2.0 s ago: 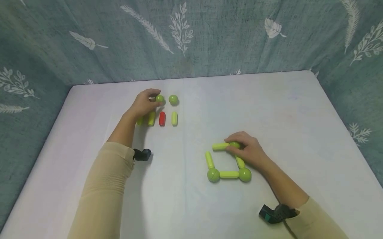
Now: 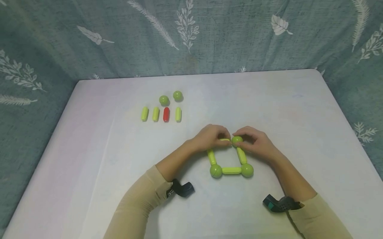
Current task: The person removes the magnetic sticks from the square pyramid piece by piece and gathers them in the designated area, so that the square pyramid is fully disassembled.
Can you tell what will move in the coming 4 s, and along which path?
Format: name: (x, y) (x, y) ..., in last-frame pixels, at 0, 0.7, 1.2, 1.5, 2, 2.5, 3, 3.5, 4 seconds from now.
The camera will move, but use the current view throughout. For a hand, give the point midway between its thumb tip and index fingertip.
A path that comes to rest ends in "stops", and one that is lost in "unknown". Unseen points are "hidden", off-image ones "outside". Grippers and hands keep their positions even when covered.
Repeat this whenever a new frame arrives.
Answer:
lime green magnetic stick: (224, 141) (184, 139) (180, 140) (177, 133) stops
green magnetic ball: (237, 141) (237, 141) (237, 141) (237, 141) (237, 140) (228, 142) (217, 143) (216, 143) (193, 125)
lime green magnetic stick: (242, 156) (242, 156) (242, 156) (242, 156) (242, 154) (237, 153) (231, 148) stops
green magnetic ball: (247, 171) (247, 171) (247, 171) (247, 171) (248, 170) (248, 166) (243, 153) stops
lime green magnetic stick: (232, 171) (232, 171) (232, 171) (232, 171) (232, 170) (235, 172) (238, 168) stops
green magnetic ball: (216, 171) (216, 171) (216, 171) (216, 171) (216, 170) (221, 180) (233, 181) stops
lime green magnetic stick: (212, 157) (212, 157) (212, 157) (212, 157) (212, 156) (211, 166) (217, 175) stops
left hand: (225, 141) (185, 131) (177, 140) (175, 135) (176, 132) (209, 139) (215, 145) (213, 145) (192, 126)
right hand: (230, 140) (230, 140) (229, 140) (230, 140) (233, 143) (228, 146) (224, 149) stops

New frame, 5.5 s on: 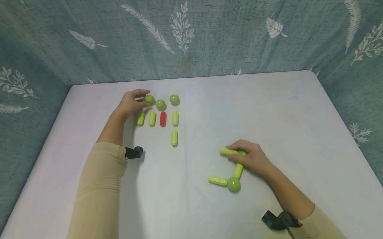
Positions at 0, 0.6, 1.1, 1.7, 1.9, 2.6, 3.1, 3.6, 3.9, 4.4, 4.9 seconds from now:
lime green magnetic stick: (229, 152) (229, 152) (229, 152) (230, 151) (229, 151) (228, 151) (220, 151) (218, 154) (208, 148) (177, 142) (160, 136)
green magnetic ball: (242, 155) (242, 155) (242, 155) (243, 154) (242, 155) (242, 153) (234, 151) stops
lime green magnetic stick: (218, 181) (218, 181) (218, 181) (218, 180) (218, 181) (218, 180) (217, 183) (218, 189) stops
left hand: (146, 99) (158, 103) (158, 99) (165, 98) (181, 110) (215, 151) (215, 153) (219, 155) (208, 149) (177, 139) (158, 133)

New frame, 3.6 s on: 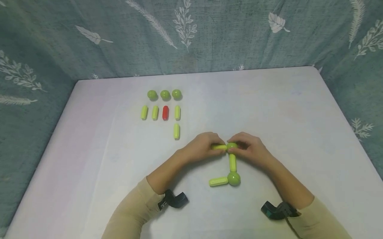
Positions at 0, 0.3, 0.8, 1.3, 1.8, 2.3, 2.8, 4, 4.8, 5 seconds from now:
lime green magnetic stick: (219, 147) (209, 142) (179, 136) (163, 130) stops
green magnetic ball: (232, 147) (232, 145) (233, 145) (233, 145) (232, 144) (231, 145) (226, 146) (211, 150) (193, 136) (177, 121)
lime green magnetic stick: (233, 163) (234, 160) (233, 160) (234, 160) (233, 160) (233, 160) (229, 160) (226, 154) (224, 151) (225, 150)
green magnetic ball: (234, 179) (235, 176) (235, 176) (235, 176) (235, 176) (235, 176) (235, 175) hidden (238, 153) (238, 152)
lime green magnetic stick: (218, 181) (219, 179) (219, 178) (220, 179) (219, 178) (219, 178) (221, 182) (240, 177) (241, 170) (241, 171)
left hand: (220, 149) (210, 143) (179, 133) (161, 127) (162, 131) (162, 130) (161, 130) (208, 152) (189, 137) (174, 121)
right hand: (224, 147) (225, 144) (225, 145) (225, 145) (225, 144) (224, 146) (221, 150) (216, 154) (217, 151) (217, 151)

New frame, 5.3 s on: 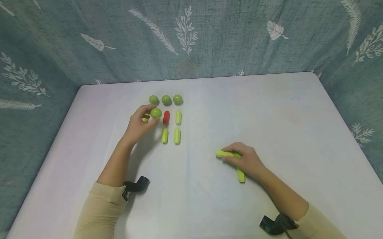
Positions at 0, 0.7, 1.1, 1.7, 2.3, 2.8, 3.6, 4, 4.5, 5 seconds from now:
green magnetic ball: (156, 114) (139, 100) stops
lime green magnetic stick: (224, 154) (225, 154) (225, 155) (222, 154) (220, 155) (218, 156) (175, 161) (155, 147) (154, 135) hidden
green magnetic ball: (238, 157) (238, 157) (238, 157) (236, 157) (234, 154) (232, 154) (233, 153) (233, 153) (231, 153) (225, 152)
lime green magnetic stick: (241, 175) (241, 175) (241, 175) (238, 175) (240, 171) (240, 170) (242, 169) (242, 169) (242, 168) (238, 154)
left hand: (153, 112) (136, 98) (136, 98) (139, 104) (201, 141) (217, 157) (174, 160) (152, 141) (150, 129) (161, 131)

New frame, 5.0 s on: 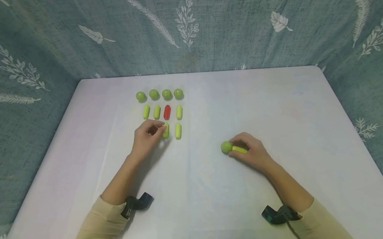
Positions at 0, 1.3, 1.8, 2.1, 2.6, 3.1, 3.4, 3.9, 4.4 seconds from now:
green magnetic ball: (226, 147) (220, 151) (228, 155) (228, 155) (230, 154) (226, 145) (220, 131) (207, 107) hidden
lime green magnetic stick: (239, 150) (234, 151) (223, 142) (219, 146) (217, 152) (176, 134) (155, 134) (139, 131) hidden
left hand: (162, 127) (218, 152) (218, 150) (214, 145) (209, 151) (173, 137) (151, 137) (136, 134) unknown
right hand: (225, 149) (224, 151) (223, 149) (222, 155) (223, 155) (219, 146) (213, 132) (199, 107) unknown

